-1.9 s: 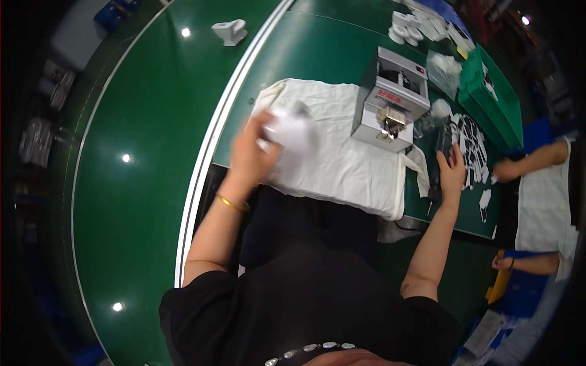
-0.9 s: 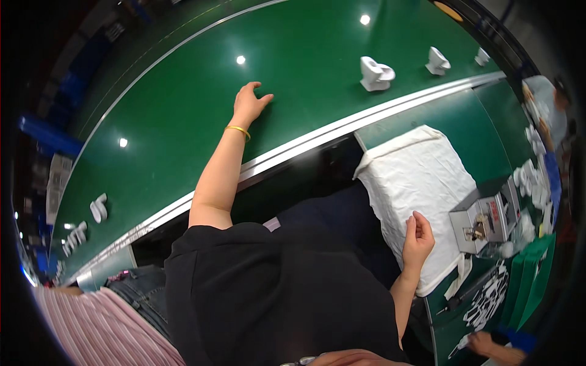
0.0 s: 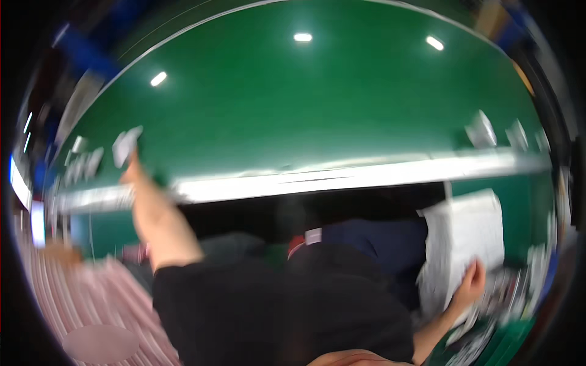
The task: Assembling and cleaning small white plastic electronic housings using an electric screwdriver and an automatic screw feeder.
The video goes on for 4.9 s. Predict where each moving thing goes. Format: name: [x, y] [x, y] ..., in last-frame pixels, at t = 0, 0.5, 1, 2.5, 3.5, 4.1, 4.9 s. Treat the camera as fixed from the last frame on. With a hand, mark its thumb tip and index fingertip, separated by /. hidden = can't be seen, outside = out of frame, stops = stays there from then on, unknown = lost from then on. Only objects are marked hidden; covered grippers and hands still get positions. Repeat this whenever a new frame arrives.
white plastic housing: [126, 146] [190, 111] [355, 68] [472, 287] [465, 294] [464, 296] [470, 299]
white battery cover: hidden hidden [460, 348] [468, 302] [457, 295] stops
left hand: [125, 164]/[127, 140] [190, 96]/[175, 89] [288, 42]/[283, 35] [447, 305]/[485, 266] [456, 301]/[478, 285] [458, 296]/[473, 291] [462, 292]/[472, 289]
right hand: [472, 265]/[474, 259] [454, 257]/[456, 254] [461, 346]/[460, 349] [470, 305]/[480, 295] [465, 295]/[477, 289] [463, 296]/[478, 290] [460, 296]/[468, 282]

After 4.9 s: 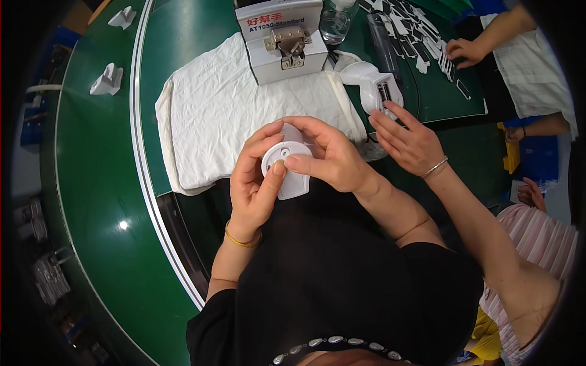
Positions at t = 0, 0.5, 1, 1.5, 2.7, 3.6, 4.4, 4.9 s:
white plastic housing: [288, 165] [295, 161] [282, 159] [210, 68] [224, 69] stops
white plastic housing: [374, 87] [374, 87] [371, 81] [388, 69] [350, 115] [288, 123] [284, 147] [288, 152]
white battery cover: [291, 174] [298, 168] [283, 164] [212, 68] hidden hidden hidden hidden
white battery cover: hidden hidden hidden hidden [420, 55] [311, 125] [297, 146] [298, 152]
left hand: [283, 167]/[280, 138] [316, 197]/[274, 118] [306, 194]/[257, 126] [236, 83]/[193, 41] [341, 156]/[321, 82] [294, 141]/[272, 103] [315, 175]/[281, 109] [317, 175]/[277, 103]
right hand: [291, 164]/[280, 125] [299, 150]/[282, 127] [373, 81]/[386, 55] [382, 83]/[412, 59] [414, 57]/[419, 49] [323, 123]/[314, 109] [307, 137]/[302, 116] [302, 137]/[306, 83]

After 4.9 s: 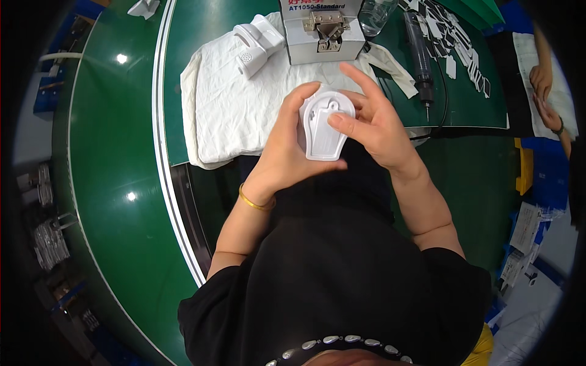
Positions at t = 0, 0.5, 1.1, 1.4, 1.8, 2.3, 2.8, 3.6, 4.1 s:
white plastic housing: [326, 125] [336, 127] [337, 121] [337, 124] stops
black electric screwdriver: [418, 57] [418, 57] [439, 44] outside outside [428, 46] [421, 58] [414, 48] [419, 48]
white battery cover: [327, 134] [337, 133] [340, 127] [341, 131] [344, 135] [345, 134] [346, 135] [345, 134] [342, 130]
left hand: [342, 160]/[312, 82] [343, 150]/[305, 73] [346, 158]/[339, 105] [345, 155]/[347, 115] [345, 156]/[350, 118] [344, 156]/[349, 118] [345, 157]/[349, 119] [345, 155]/[349, 118] [341, 154]/[339, 99]
right hand: [333, 118]/[342, 66] [343, 119]/[350, 66] [430, 39]/[423, 33] outside outside [379, 37]/outside [369, 56]/[385, 1] [368, 53]/[375, 16] [408, 30]/[413, 30]

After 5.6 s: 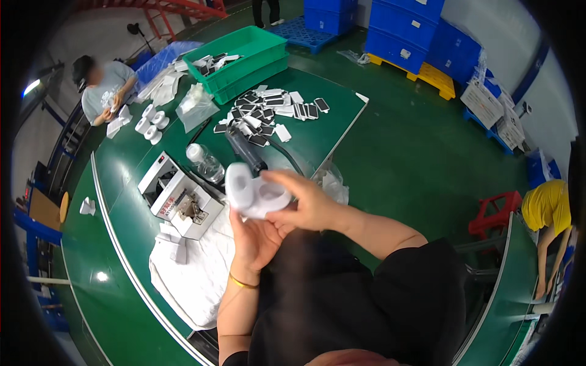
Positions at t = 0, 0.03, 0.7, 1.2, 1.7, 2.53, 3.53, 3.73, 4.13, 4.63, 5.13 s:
white plastic housing: [171, 245] [171, 245] [171, 245] [171, 245] [171, 245] [171, 235] [250, 252] stops
white plastic housing: [256, 192] [264, 180] [366, 80] [470, 112] [497, 121] [365, 26] hidden hidden hidden hidden hidden
black electric screwdriver: [245, 149] [245, 149] [245, 149] [245, 149] [245, 149] [245, 149] [167, 157] [151, 174] [137, 200] [181, 212] [192, 232]
left hand: [226, 205]/[271, 191] [233, 197]/[280, 187] [271, 241]/[280, 231] [271, 256]/[276, 245] [245, 261]/[242, 251] [182, 243]/[153, 221] [271, 263]/[242, 245] stops
right hand: [272, 216]/[266, 172] [277, 207]/[274, 163] [361, 86]/[381, 82] [464, 106]/[463, 116] [492, 119]/[498, 113] [342, 91]/[337, 93] [162, 171]/[156, 137] [154, 188]/[146, 159] [140, 194]/[132, 176] [172, 221]/[160, 194] [185, 244]/[169, 215]

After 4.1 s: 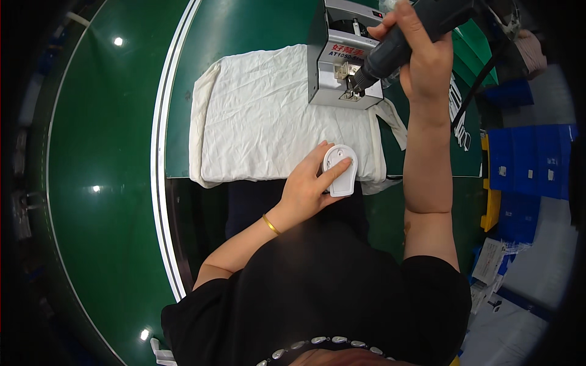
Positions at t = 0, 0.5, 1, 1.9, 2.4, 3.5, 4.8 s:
white plastic housing: [340, 170] [340, 170] [339, 169] [339, 168] [339, 170] [352, 181] [340, 174]
black electric screwdriver: [412, 32] [445, 125] [428, 154] [447, 112] [425, 117] stops
small white wiping cloth: [393, 121] [393, 121] [393, 121] [393, 121] [393, 121] [372, 157] [350, 162]
left hand: [342, 192]/[350, 161] [343, 193]/[351, 164] [343, 193]/[350, 164] [340, 192]/[350, 165] [338, 191]/[347, 164] [353, 208]/[361, 153] [338, 193]/[322, 168]
right hand: [431, 41]/[435, 16] [421, 106]/[432, 69] [406, 143]/[423, 97] [446, 85]/[443, 83] [413, 103]/[422, 95] [372, 173]/[368, 158] [343, 151]/[338, 147]

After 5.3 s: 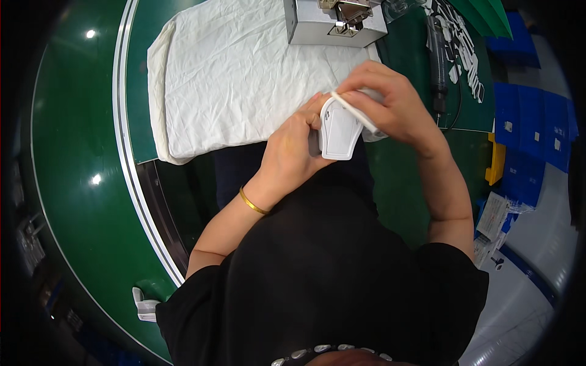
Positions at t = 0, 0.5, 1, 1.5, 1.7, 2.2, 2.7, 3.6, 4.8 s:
white plastic housing: [340, 130] [339, 124] [339, 125] [336, 125] [340, 123] [335, 124] [325, 115] [132, 32] [77, 86]
white plastic housing: [146, 307] [146, 307] [146, 307] [146, 307] [146, 307] [146, 307] [146, 307] [146, 307] [104, 208]
small white wiping cloth: [359, 113] [359, 120] [373, 127] [352, 114] [359, 103] [353, 108] [396, 47] [407, 48] [407, 48]
white battery cover: [341, 135] [333, 131] [334, 132] [334, 132] [337, 130] [335, 129] [320, 116] hidden hidden
left hand: [340, 151]/[319, 123] [337, 146]/[310, 123] [338, 145]/[312, 125] [339, 147]/[311, 123] [341, 145]/[315, 120] [340, 146]/[313, 122] [335, 145]/[290, 110] [155, 49]/[132, 48] [80, 205]/[76, 172]
right hand: [350, 97]/[345, 94] [365, 107]/[356, 97] [377, 114]/[366, 106] [340, 98]/[336, 95] [348, 84]/[343, 84] [342, 92]/[338, 90] [399, 61]/[404, 48] [326, 118]/[317, 85] [272, 177]/[263, 120]

